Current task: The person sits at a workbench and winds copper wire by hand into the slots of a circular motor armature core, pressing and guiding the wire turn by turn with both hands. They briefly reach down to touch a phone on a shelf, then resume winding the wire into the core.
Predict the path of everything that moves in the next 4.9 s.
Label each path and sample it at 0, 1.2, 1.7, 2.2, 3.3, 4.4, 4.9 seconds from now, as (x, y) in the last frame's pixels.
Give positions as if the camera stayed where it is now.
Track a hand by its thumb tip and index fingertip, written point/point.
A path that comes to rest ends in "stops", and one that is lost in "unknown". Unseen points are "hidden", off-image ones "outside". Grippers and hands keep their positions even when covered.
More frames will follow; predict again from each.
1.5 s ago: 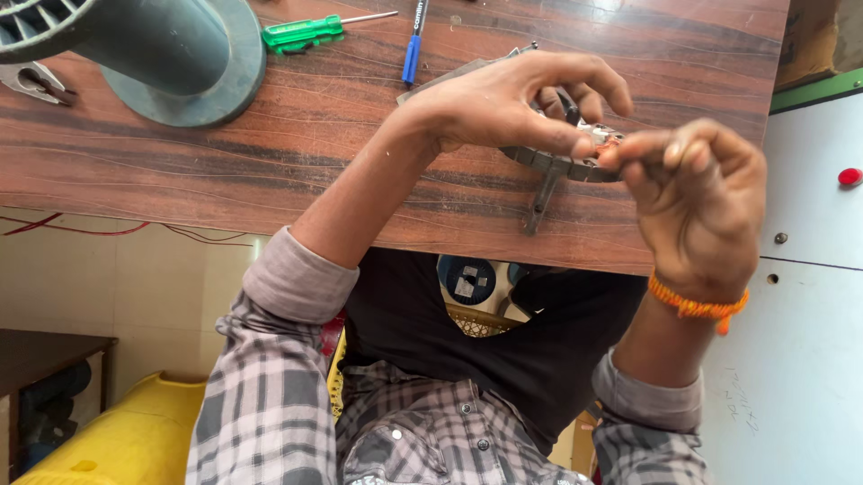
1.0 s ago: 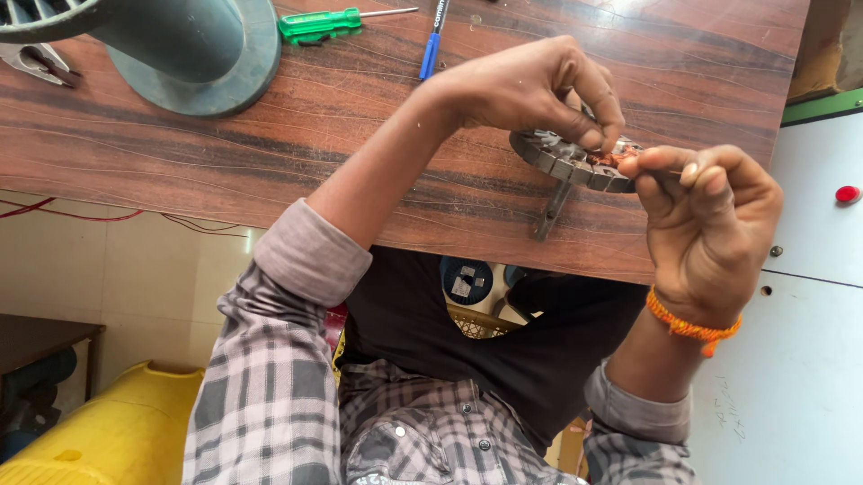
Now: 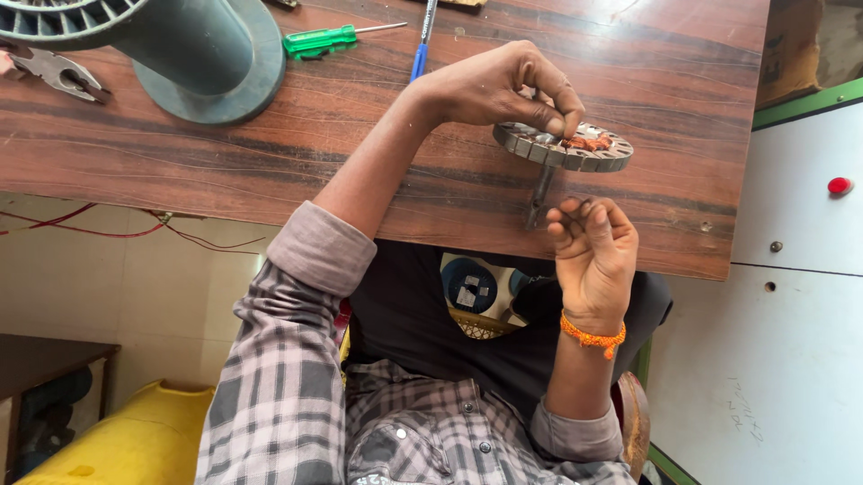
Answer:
slotted circular motor armature core with shaft: (564, 144) (578, 150) (578, 150) (577, 150) (564, 148) (584, 149) (583, 148)
thin copper wire: (564, 159) (602, 157) (604, 159) (598, 134) (562, 164) (605, 157) (606, 157)
left hand: (562, 138)/(570, 133) (568, 175)/(592, 136) (570, 173)/(588, 137) (590, 193)/(583, 136) (565, 145)/(579, 135) (581, 178)/(606, 136) (567, 175)/(600, 134)
right hand: (602, 211)/(588, 210) (688, 177)/(662, 186) (692, 182)/(665, 195) (698, 90)/(673, 105) (595, 203)/(577, 206) (667, 196)/(651, 195) (692, 186)/(664, 197)

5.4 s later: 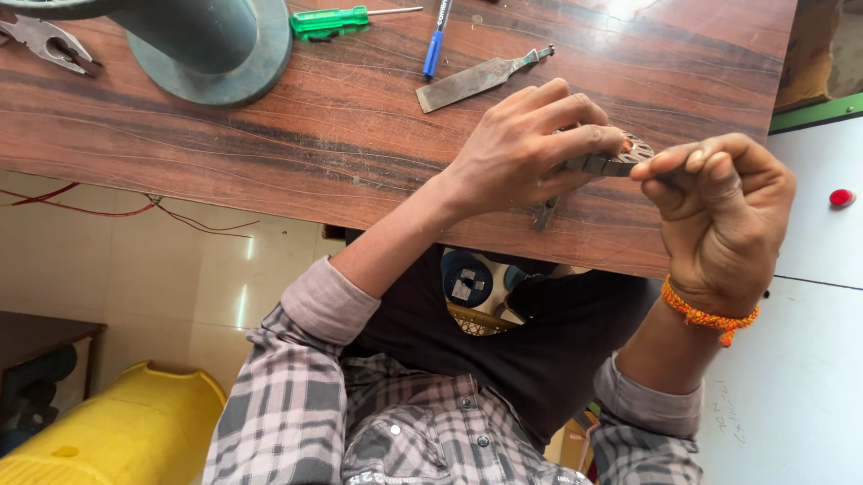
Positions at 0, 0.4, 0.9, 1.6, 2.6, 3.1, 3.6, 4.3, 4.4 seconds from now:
slotted circular motor armature core with shaft: (600, 154) (599, 154) (598, 148) (584, 147) (598, 149) (595, 150) stops
thin copper wire: (628, 152) (632, 152) (625, 132) (586, 160) (622, 152) (629, 156) (627, 136) (617, 152) (607, 153)
left hand: (604, 173)/(624, 140) (590, 171)/(614, 137) (626, 127)/(615, 82) (589, 144)/(601, 135) (593, 177)/(619, 135) (588, 173)/(621, 133) (582, 174)/(612, 126) (603, 145)/(615, 130) (601, 144)/(619, 128)
right hand: (723, 157)/(692, 176) (740, 162)/(704, 177) (721, 74)/(691, 86) (627, 201)/(604, 209) (705, 199)/(685, 199) (727, 183)/(692, 194) (732, 102)/(703, 117) (707, 162)/(673, 175) (672, 180)/(643, 194)

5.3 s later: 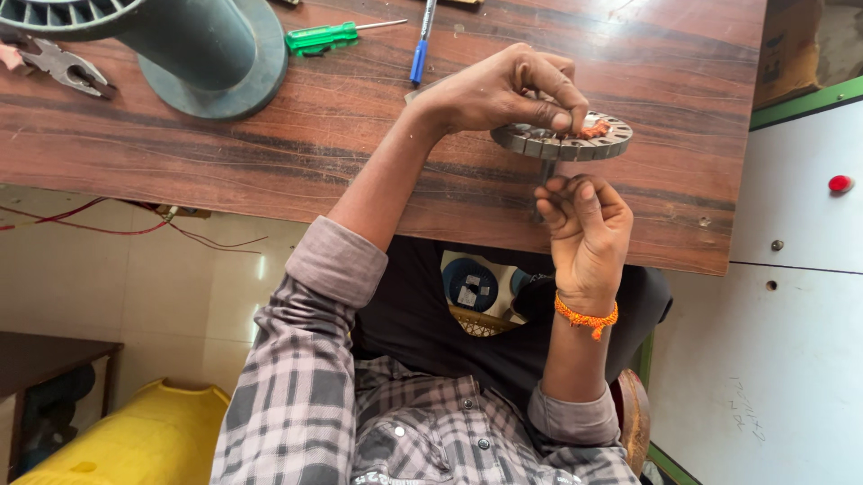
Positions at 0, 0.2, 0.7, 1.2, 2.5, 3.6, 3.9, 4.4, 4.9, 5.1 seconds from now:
slotted circular motor armature core with shaft: (564, 136) (563, 137) (568, 138) (579, 139) (585, 142) (566, 138) (576, 134) (581, 137) (578, 140) (573, 139)
thin copper wire: (572, 145) (568, 148) (587, 145) (603, 143) (611, 119) (573, 151) (584, 148) (617, 172) (604, 138) (594, 129)
left hand: (572, 133)/(588, 125) (574, 135)/(590, 127) (579, 137)/(595, 123) (589, 160)/(595, 120) (597, 125)/(587, 79) (572, 133)/(584, 123) (575, 181)/(584, 126) (566, 168)/(597, 127) (556, 167)/(593, 126) (570, 171)/(585, 116)
right hand: (587, 184)/(573, 185) (580, 184)/(564, 184) (638, 182)/(620, 179) (672, 183)/(656, 182) (690, 51)/(665, 64) (607, 196)/(593, 201) (638, 183)/(621, 186) (706, 181)/(679, 189) (694, 130)/(664, 149) (686, 80)/(660, 98)

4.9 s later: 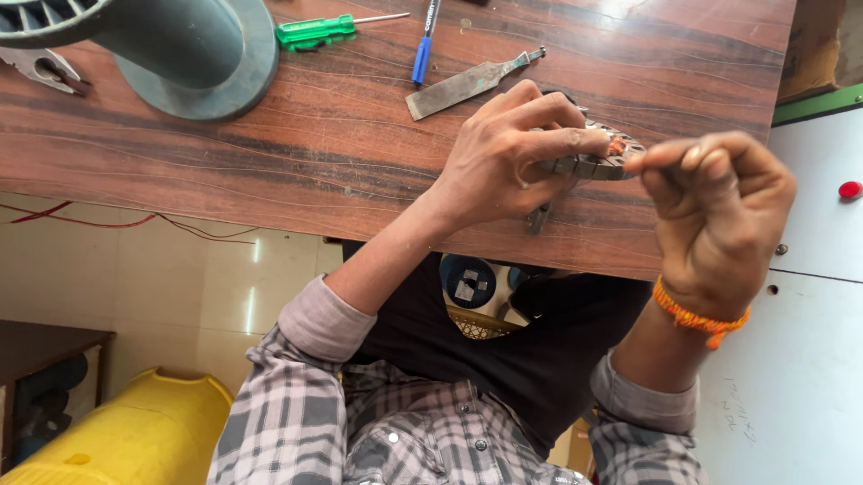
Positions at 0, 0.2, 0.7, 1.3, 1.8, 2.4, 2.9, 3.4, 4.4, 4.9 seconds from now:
slotted circular motor armature core with shaft: (591, 154) (586, 153) (575, 152) (570, 149) (580, 149) (591, 149) stops
thin copper wire: (620, 154) (608, 141) (606, 140) (566, 163) (580, 161) (612, 157) (621, 156) (627, 154) (608, 160) (626, 153)
left hand: (565, 179)/(609, 141) (581, 187)/(601, 130) (588, 143)/(599, 133) (567, 145)/(584, 135) (583, 150)/(597, 134) (574, 175)/(608, 137) (564, 169)/(602, 142) stops
right hand: (720, 152)/(684, 169) (712, 94)/(682, 112) (722, 120)/(688, 143) (596, 209)/(578, 213) (605, 210)/(591, 214) (684, 200)/(663, 201) (718, 168)/(687, 186) (733, 166)/(699, 179) (646, 236)/(630, 237) (748, 181)/(718, 200)

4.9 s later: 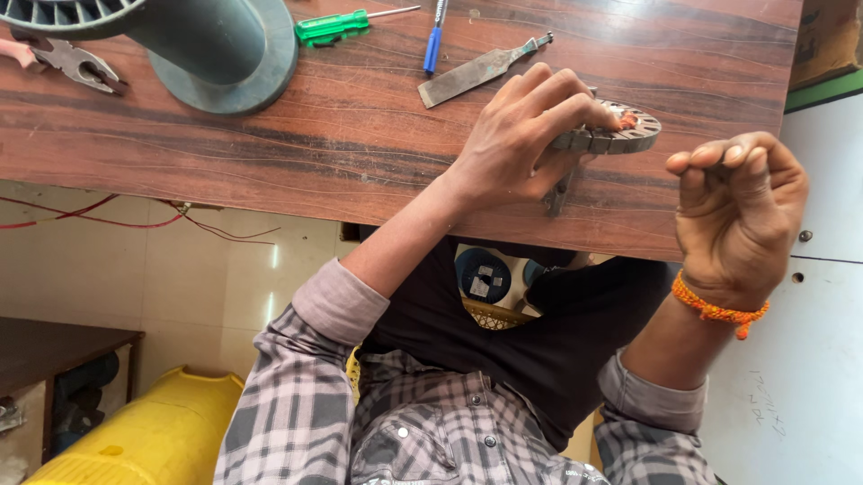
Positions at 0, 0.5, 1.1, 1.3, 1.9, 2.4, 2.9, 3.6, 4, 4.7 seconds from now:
slotted circular motor armature core with shaft: (601, 129) (603, 130) (602, 129) (599, 128) (599, 128) (598, 126) (581, 129) (596, 128) stops
thin copper wire: (636, 132) (638, 133) (640, 132) (640, 133) (641, 127) (604, 100) (594, 124) (598, 149) (601, 144) (586, 148)
left hand: (579, 152)/(611, 119) (576, 152)/(609, 118) (576, 151)/(612, 114) (577, 153)/(609, 119) (573, 150)/(610, 118) (601, 86)/(592, 42) (583, 119)/(588, 113) (593, 138)/(608, 129) (599, 133)/(610, 123) (576, 159)/(606, 119)
right hand: (760, 153)/(730, 173) (756, 153)/(729, 177) (764, 140)/(729, 159) (765, 145)/(730, 164) (766, 118)/(731, 138) (689, 38)/(664, 51) (697, 107)/(671, 135) (658, 173)/(633, 189) (637, 188)/(614, 196) (610, 189)/(592, 188)

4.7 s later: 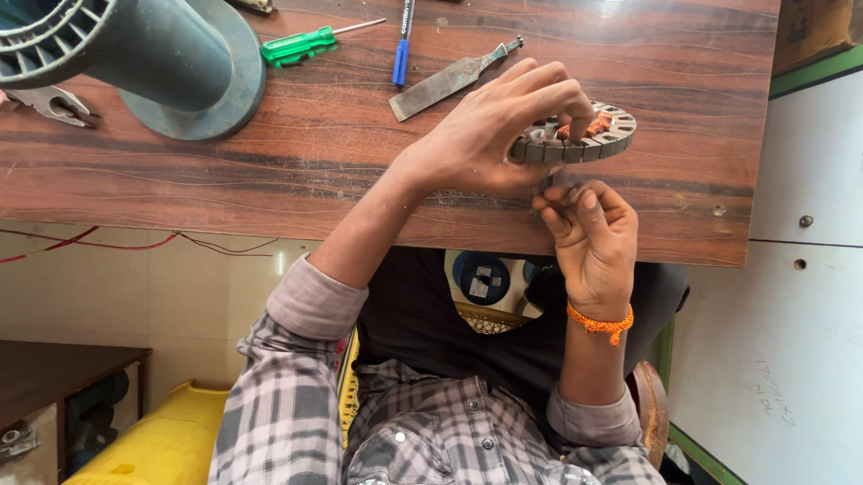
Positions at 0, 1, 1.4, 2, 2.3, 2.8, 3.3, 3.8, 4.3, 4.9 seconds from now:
thin copper wire: (564, 152) (608, 138) (613, 123) (601, 115) (586, 136) (569, 143) (568, 147) (582, 147) (561, 162) (571, 153)
left hand: (551, 166)/(577, 125) (550, 154)/(575, 122) (558, 157)/(575, 124) (596, 116)/(601, 112) (582, 132)/(593, 116) (573, 133)/(590, 115) (570, 136)/(585, 111) (558, 123)/(571, 109) (556, 199)/(583, 133) (561, 168)/(587, 126)
right hand: (590, 194)/(572, 193) (702, 153)/(675, 178) (707, 99)/(685, 127) (694, 64)/(673, 93) (665, 139)/(640, 156) (610, 185)/(591, 186) (582, 193)/(565, 196) (628, 198)/(611, 199) (595, 221)/(575, 224) (645, 212)/(626, 219)

